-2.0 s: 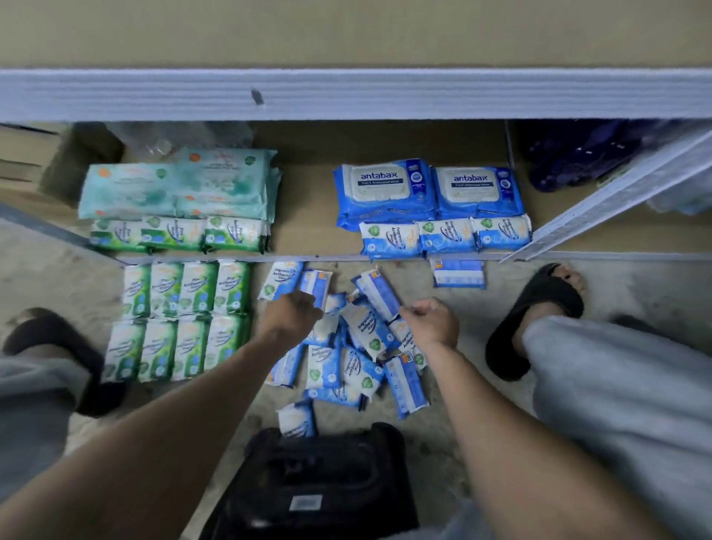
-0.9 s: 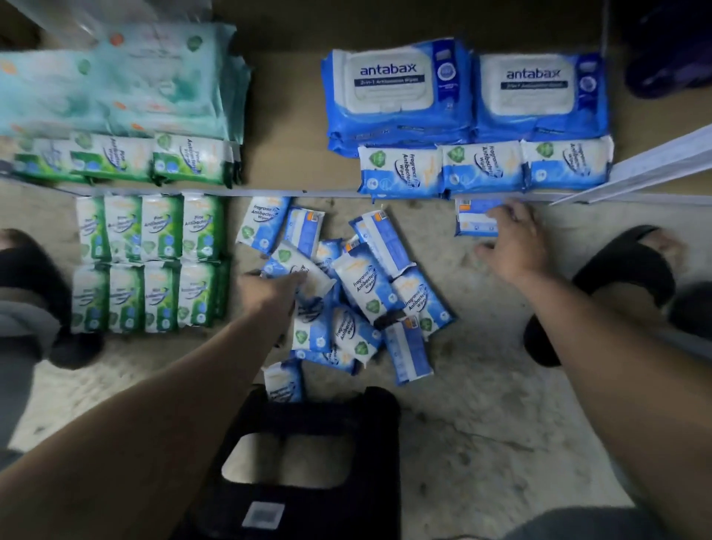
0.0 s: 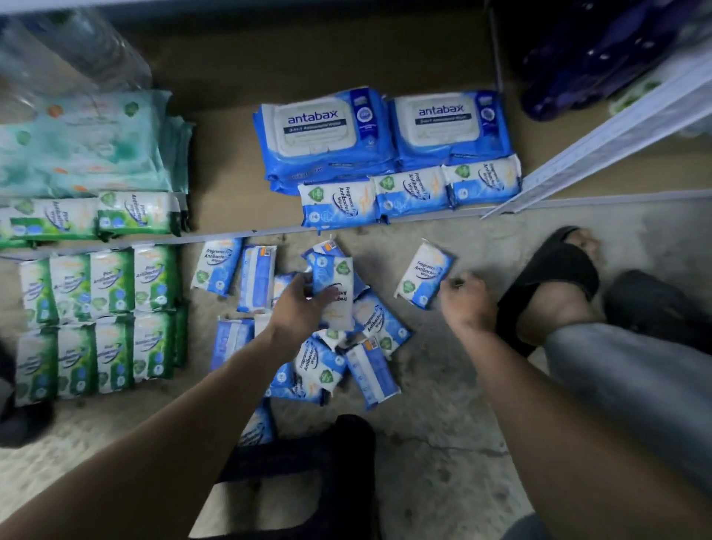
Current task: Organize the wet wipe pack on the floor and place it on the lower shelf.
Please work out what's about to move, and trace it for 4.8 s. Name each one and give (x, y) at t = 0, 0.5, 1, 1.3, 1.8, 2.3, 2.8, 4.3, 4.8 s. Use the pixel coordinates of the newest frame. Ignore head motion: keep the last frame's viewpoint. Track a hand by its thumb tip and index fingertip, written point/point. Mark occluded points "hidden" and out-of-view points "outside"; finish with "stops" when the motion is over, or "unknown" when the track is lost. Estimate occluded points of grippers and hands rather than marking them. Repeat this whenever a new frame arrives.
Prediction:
small blue-white wet wipe pack: (424, 275) (429, 274) (431, 274) (445, 262) (458, 255) (470, 240) stops
small blue-white wet wipe pack: (332, 289) (364, 281) (380, 270) (395, 272) (425, 264) (436, 248) stops
small blue-white wet wipe pack: (264, 325) (264, 325) (264, 325) (264, 325) (264, 325) (264, 325) (264, 325) (274, 342) (221, 349)
small blue-white wet wipe pack: (322, 310) (322, 310) (322, 310) (322, 310) (322, 310) (322, 310) (322, 310) (303, 314) (223, 318)
left hand: (335, 287)/(324, 283) (357, 288)/(358, 267) (375, 277)/(349, 255) (371, 273)/(377, 244) (421, 270)/(417, 260) (389, 278)/(386, 252) (260, 364)/(260, 338) (280, 357)/(260, 362) (225, 353)/(214, 360)
right hand: (451, 281)/(455, 284) (433, 282)/(448, 279) (433, 288)/(445, 266) (453, 282)/(464, 259) (460, 279)/(472, 258) (452, 277)/(460, 260) (350, 348)/(353, 324) (323, 333)/(342, 314) (282, 314)/(288, 309)

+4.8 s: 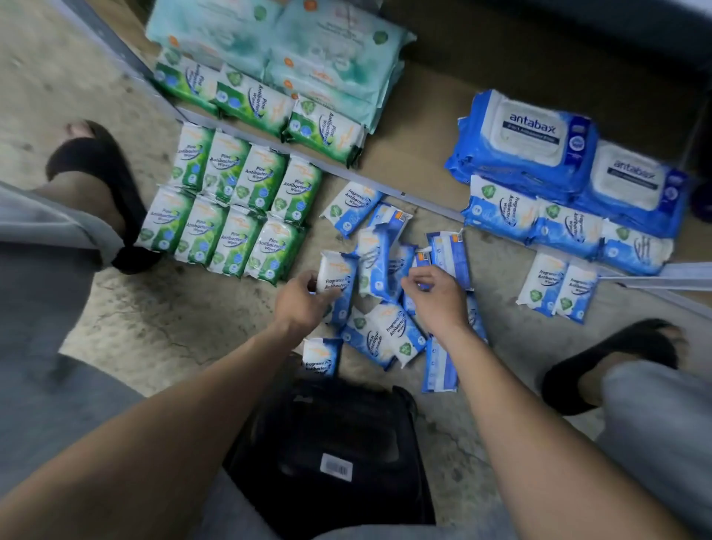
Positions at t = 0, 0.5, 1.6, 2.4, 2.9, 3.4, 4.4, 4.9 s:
small blue-white wet wipe pack: (337, 284) (329, 295) (326, 287) (332, 286) (328, 282) (330, 277) (346, 259) (416, 279)
small blue-white wet wipe pack: (375, 262) (350, 247) stops
small blue-white wet wipe pack: (441, 365) (432, 383) (429, 315) (417, 294) (404, 273) stops
small blue-white wet wipe pack: (475, 320) (475, 320) (475, 320) (466, 317) (461, 315) (452, 320) (408, 265) (489, 291)
left hand: (341, 289)/(328, 290) (334, 294)/(322, 296) (331, 289)/(315, 297) (337, 286)/(324, 297) (333, 280)/(315, 289) (339, 276)/(326, 281) (349, 258)/(341, 260) (424, 280)/(412, 274)
right hand: (405, 280)/(410, 277) (425, 357)/(454, 347) (440, 334)/(447, 317) (423, 282)/(423, 288) (464, 322)/(479, 313) (452, 313)/(460, 316) (404, 271)/(420, 263) (497, 296)/(504, 292)

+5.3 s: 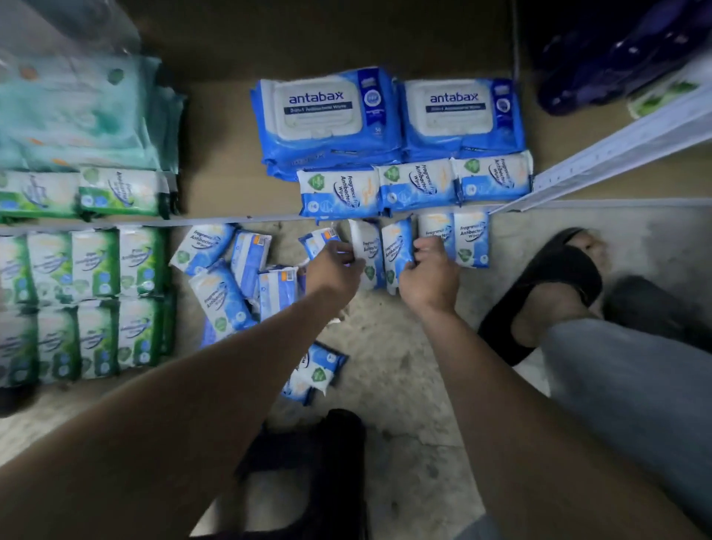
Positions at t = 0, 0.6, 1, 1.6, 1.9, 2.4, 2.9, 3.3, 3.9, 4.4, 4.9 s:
small blue-white wet wipe pack: (278, 292) (278, 292) (278, 292) (278, 292) (273, 302) (258, 307) (211, 314) (230, 321) (230, 325) (302, 333) (412, 331)
small blue-white wet wipe pack: (320, 244) (320, 244) (320, 244) (319, 260) (314, 259) (310, 274) (274, 306) (284, 305) (289, 314) (377, 333) (458, 327)
left hand: (361, 257)/(352, 253) (353, 273)/(348, 239) (350, 276)/(351, 231) (279, 314)/(255, 289) (280, 309)/(260, 301) (264, 306)/(248, 318) (222, 324)/(207, 311) (230, 333)/(211, 314) (231, 333)/(215, 344) (302, 341)/(286, 348) (411, 332)/(397, 325)
right hand: (412, 265)/(415, 248) (414, 285)/(407, 256) (412, 276)/(407, 245) (333, 281)/(337, 254) (329, 276)/(332, 239) (310, 278)/(325, 270) (283, 322)/(283, 308) (288, 326)/(308, 303) (294, 328)/(304, 327) (379, 344)/(388, 346) (469, 341)/(475, 343)

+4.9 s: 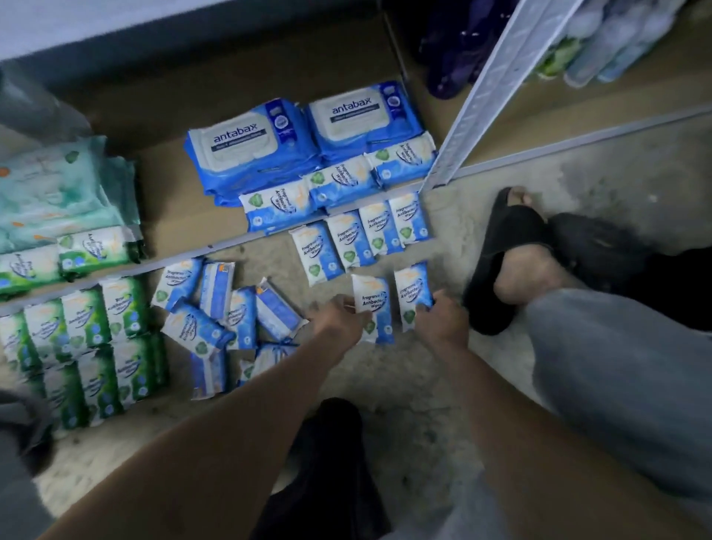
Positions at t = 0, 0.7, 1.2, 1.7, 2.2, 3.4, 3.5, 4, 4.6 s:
small blue-white wet wipe pack: (373, 308) (395, 289) (395, 282) stops
small blue-white wet wipe pack: (413, 295) (425, 280) (424, 268) (429, 274) stops
small blue-white wet wipe pack: (273, 359) (273, 359) (273, 359) (273, 359) (273, 359) (274, 365) (275, 364) (270, 373) (239, 340)
small blue-white wet wipe pack: (243, 425) (243, 425) (243, 425) (243, 425) (243, 425) (246, 422) (249, 421) (232, 420) (163, 372)
left hand: (371, 309)/(358, 306) (392, 286)/(380, 295) (392, 296)/(384, 289) (285, 319)/(275, 301) (181, 434)/(170, 412) (231, 424)/(221, 409) (233, 421)/(227, 405) (232, 417)/(208, 415) (137, 374)/(136, 368)
right hand: (424, 304)/(431, 305) (426, 294)/(438, 278) (433, 279)/(441, 268) (355, 302)/(362, 280) (255, 384)/(264, 355) (288, 378)/(291, 356) (287, 380)/(291, 351) (276, 382)/(285, 361) (230, 358)/(243, 345)

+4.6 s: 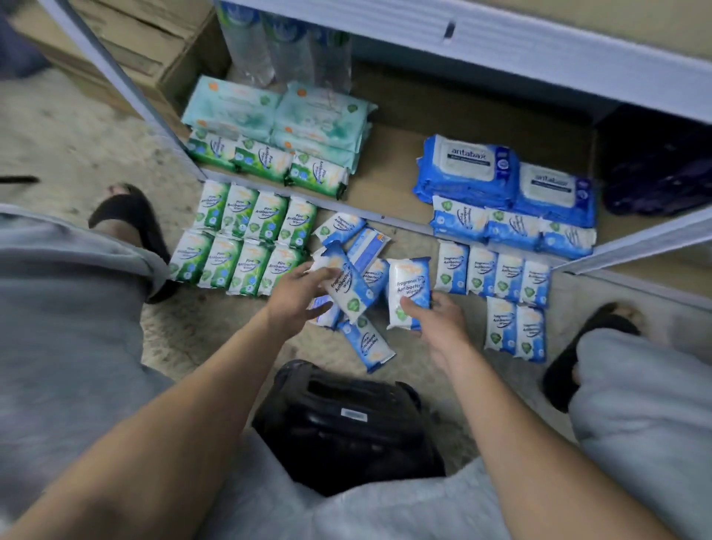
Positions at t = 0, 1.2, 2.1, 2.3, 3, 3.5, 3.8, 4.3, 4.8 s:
small blue-white wet wipe pack: (337, 269) (337, 269) (337, 269) (337, 269) (337, 269) (337, 267) (335, 268) (335, 276) (374, 289)
small blue-white wet wipe pack: (408, 293) (470, 338) (474, 317) stops
small blue-white wet wipe pack: (344, 283) (421, 321) (447, 311) stops
small blue-white wet wipe pack: (374, 278) (374, 278) (374, 278) (374, 278) (374, 278) (375, 278) (373, 281) (393, 286) (436, 310)
left hand: (339, 273)/(328, 269) (424, 316)/(416, 306) (440, 309)/(438, 301) (439, 308)/(436, 292) (352, 278)/(341, 275) (338, 269)/(317, 267) (333, 268)/(316, 262) (334, 271)/(323, 267) (374, 288)/(365, 280)
right hand: (401, 301)/(411, 298) (472, 348)/(476, 345) (483, 339)/(485, 319) (484, 337)/(484, 316) (402, 292)/(414, 290) (370, 281)/(390, 279) (368, 287)/(380, 287) (394, 294)/(396, 295) (435, 319)/(441, 319)

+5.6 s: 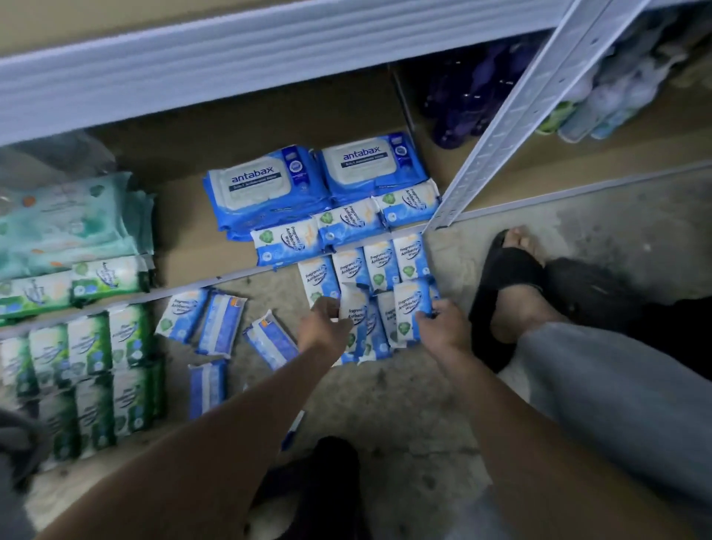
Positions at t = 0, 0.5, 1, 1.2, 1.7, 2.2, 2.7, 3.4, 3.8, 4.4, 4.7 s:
small blue-white wet wipe pack: (352, 322) (382, 275) stops
small blue-white wet wipe pack: (413, 310) (413, 260) stops
small blue-white wet wipe pack: (265, 415) (265, 415) (265, 415) (265, 415) (265, 415) (265, 415) (265, 415) (264, 416) (265, 412) (294, 389) (306, 391)
small blue-white wet wipe pack: (207, 389) (207, 389) (207, 389) (207, 389) (207, 389) (207, 389) (207, 389) (209, 390) (205, 391) (231, 400) (238, 399)
left hand: (349, 316)/(342, 306) (377, 304)/(369, 265) (386, 297)/(374, 258) (366, 298)/(355, 265) (243, 365)/(230, 332) (172, 477)/(157, 447) (189, 458)/(180, 434) (212, 408)/(197, 403) (209, 411)/(191, 412) (229, 420)/(219, 404) (240, 417)/(223, 407)
right hand: (421, 311)/(428, 309) (424, 293)/(423, 261) (424, 290)/(422, 256) (403, 290)/(408, 260) (300, 347)/(305, 314) (243, 459)/(259, 409) (250, 436)/(262, 400) (273, 434)/(285, 411) (277, 427)/(283, 410) (304, 390)/(313, 376) (316, 392)/(322, 380)

